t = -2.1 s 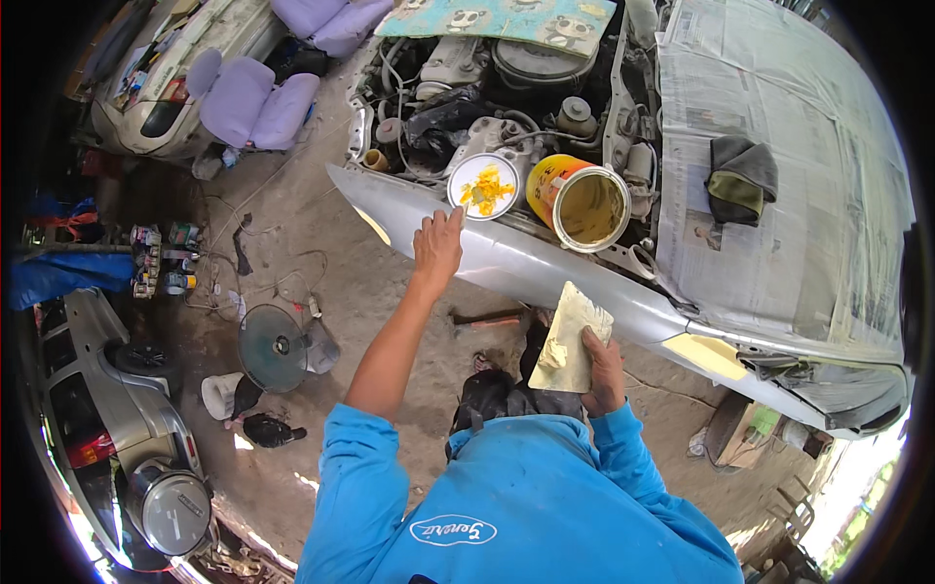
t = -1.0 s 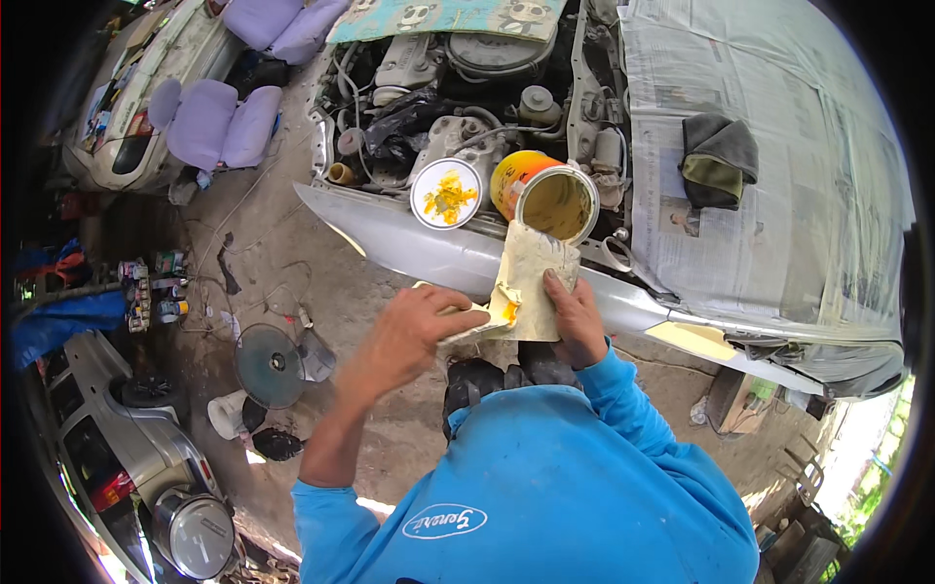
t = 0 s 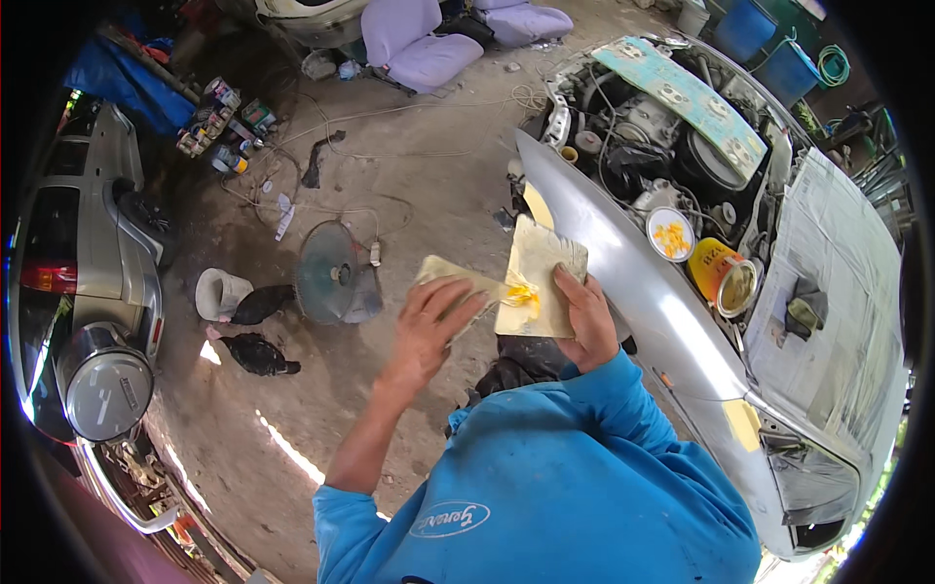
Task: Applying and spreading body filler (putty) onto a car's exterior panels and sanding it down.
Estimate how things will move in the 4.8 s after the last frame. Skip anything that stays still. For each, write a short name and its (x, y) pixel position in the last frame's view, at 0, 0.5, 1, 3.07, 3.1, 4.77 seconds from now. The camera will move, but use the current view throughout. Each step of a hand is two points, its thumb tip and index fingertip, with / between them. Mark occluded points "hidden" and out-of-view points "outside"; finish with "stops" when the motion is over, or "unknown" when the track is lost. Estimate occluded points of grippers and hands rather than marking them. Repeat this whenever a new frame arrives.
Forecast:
putty-coated rectangular metal spreader: (457, 291) (427, 133) (427, 44) outside outside outside
metal mixing plate with yellow putty: (541, 279) (477, 134) (470, 44) outside outside outside
left hand: (447, 332)/(484, 294) (410, 156)/(447, 129) (416, 62)/(445, 43) outside outside outside
right hand: (563, 261)/(545, 256) (490, 120)/(485, 125) (483, 32)/(478, 36) outside outside outside

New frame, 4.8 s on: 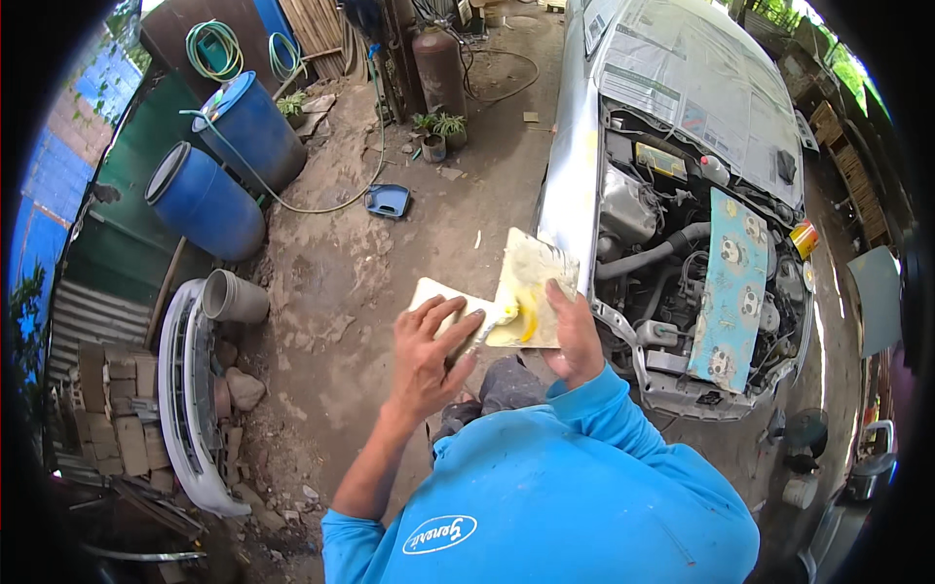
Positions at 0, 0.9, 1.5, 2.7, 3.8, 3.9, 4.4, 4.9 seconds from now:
putty-coated rectangular metal spreader: (459, 317) (427, 147) (429, 80) (430, 50) (469, 65) (472, 51) (482, 27) (500, 25)
metal mixing plate with yellow putty: (532, 291) (466, 134) (471, 97) (485, 77) (522, 66) (506, 69) (514, 48) (524, 25)
left hand: (468, 357)/(472, 316) (430, 168)/(444, 152) (417, 93)/(435, 84) (425, 68)/(440, 54) (458, 74)/(474, 68) (461, 60)/(475, 53) (472, 35)/(486, 31) (498, 32)/(509, 27)
right hand: (547, 282)/(527, 269) (472, 126)/(469, 143) (478, 95)/(475, 98) (491, 72)/(494, 74) (525, 63)/(528, 68) (511, 67)/(519, 70) (523, 45)/(524, 48) (530, 21)/(527, 26)

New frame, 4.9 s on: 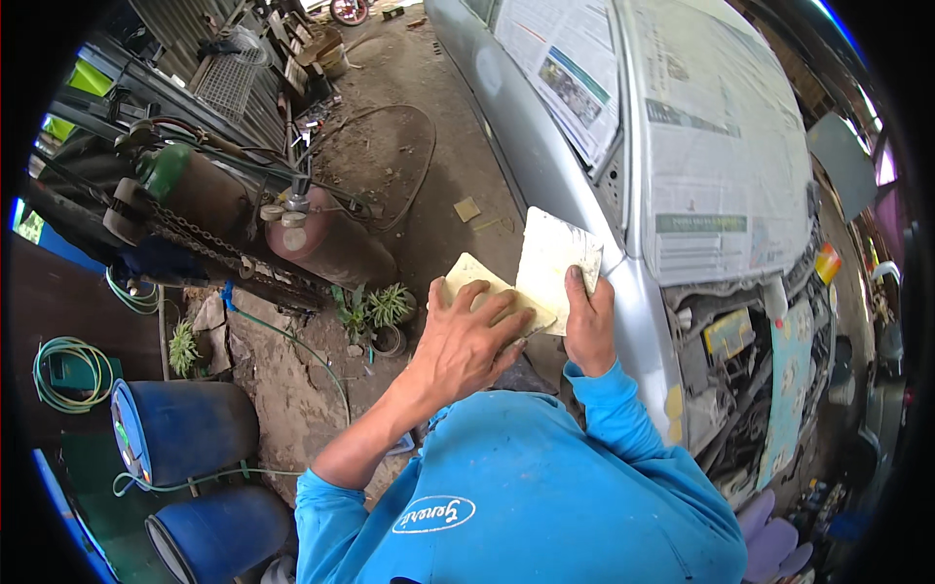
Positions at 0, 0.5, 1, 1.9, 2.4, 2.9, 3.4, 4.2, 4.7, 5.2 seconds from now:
putty-coated rectangular metal spreader: (494, 296) (474, 137) (440, 38) outside outside outside outside outside outside outside
metal mixing plate with yellow putty: (557, 270) (513, 108) (472, 52) outside outside outside outside outside outside outside
left hand: (512, 341)/(526, 307) (456, 131)/(472, 131) (437, 49)/(448, 40) (410, 2)/outside outside outside outside outside outside outside
right hand: (576, 264)/(556, 259) (524, 103)/(516, 104) (487, 42)/(475, 48) outside outside outside outside outside outside outside

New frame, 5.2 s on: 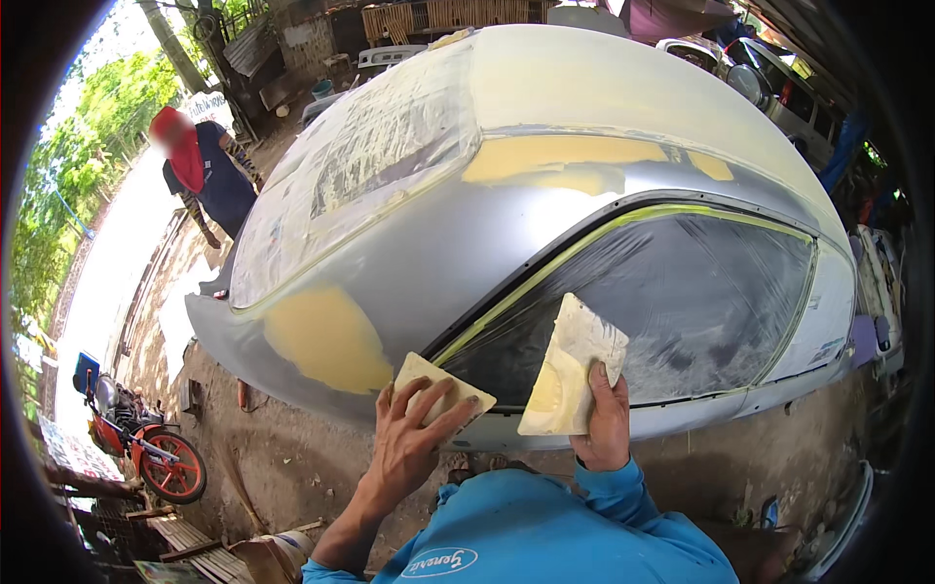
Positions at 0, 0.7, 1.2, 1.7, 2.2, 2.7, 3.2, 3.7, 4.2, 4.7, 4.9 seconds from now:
putty-coated rectangular metal spreader: (441, 396) (454, 373) (453, 373) (467, 365) (455, 355) (461, 363) (460, 371) (509, 329) (593, 260) (655, 263) (663, 273)
metal mixing plate with yellow putty: (573, 369) (529, 360) (542, 361) (547, 344) (533, 361) (527, 360) (555, 347) (589, 326) (695, 252) (703, 247) (713, 248)
left hand: (442, 434)/(477, 407) (453, 421)/(488, 399) (457, 418)/(483, 395) (451, 408)/(497, 391) (455, 403)/(490, 380) (450, 411)/(485, 388) (443, 415)/(489, 400) (488, 373)/(535, 342) (565, 304)/(614, 251) (640, 291)/(675, 275) (646, 296)/(681, 283)
right hand: (587, 366)/(571, 353) (542, 365)/(528, 358) (568, 352)/(555, 344) (563, 349)/(548, 340) (554, 358)/(537, 354) (557, 352)/(549, 340) (572, 355)/(555, 346) (621, 307)/(593, 298) (723, 247)/(703, 237) (720, 251)/(702, 235) (737, 255)/(720, 241)

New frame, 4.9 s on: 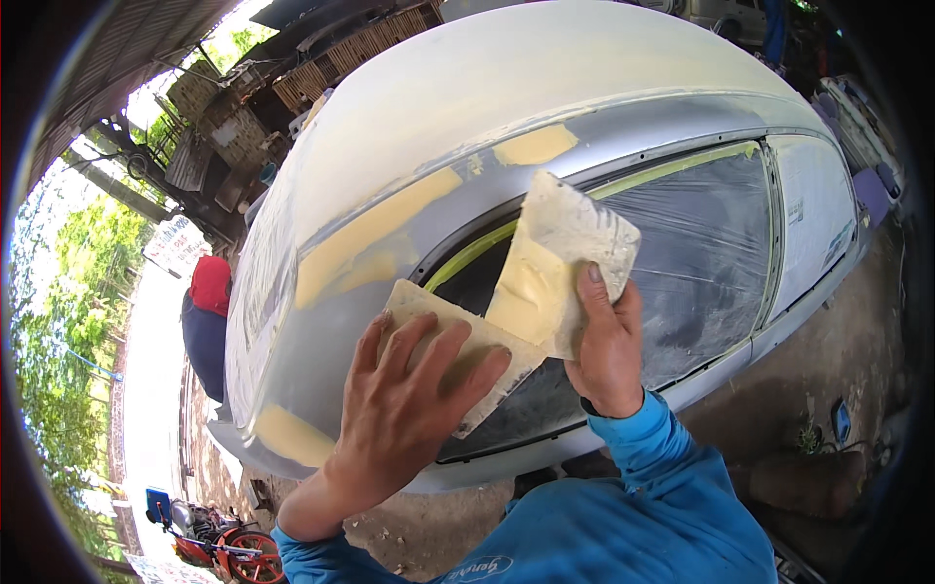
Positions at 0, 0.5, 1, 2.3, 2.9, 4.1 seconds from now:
putty-coated rectangular metal spreader: (460, 353) (504, 157) (520, 155) (526, 152) (523, 167) (533, 186)
metal mixing plate with yellow putty: (562, 266) (676, 250) (684, 235) (677, 251) stops
left hand: (444, 387)/(489, 356) (482, 177)/(511, 141) (492, 192)/(518, 137) (497, 190)/(517, 136) (499, 215)/(516, 150) (524, 229)/(549, 161)
right hand: (600, 261)/(580, 244) (712, 244)/(691, 228) (717, 228)/(693, 217) (709, 237)/(679, 230) stops

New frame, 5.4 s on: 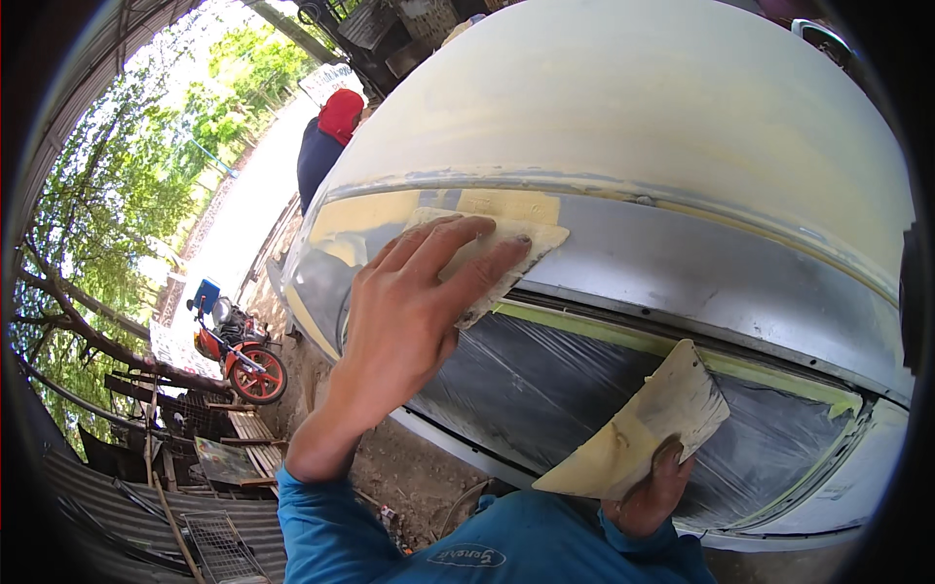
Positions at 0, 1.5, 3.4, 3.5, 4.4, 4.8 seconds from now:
putty-coated rectangular metal spreader: (489, 260) (477, 295) (405, 400) (409, 413) (491, 259) (468, 254)
metal mixing plate with yellow putty: (643, 425) (638, 429) (574, 428) (586, 408) (688, 418) (670, 418)
left hand: (423, 304)/(508, 241) (485, 333)/(515, 283) (403, 437)/(432, 421) (411, 453)/(438, 440) (449, 306)/(530, 242) (407, 301)/(495, 226)
right hand: (676, 449)/(671, 403) (672, 451)/(671, 406) (531, 459)/(557, 411) (613, 436)/(627, 374) (691, 457)/(718, 421) (688, 456)/(705, 400)

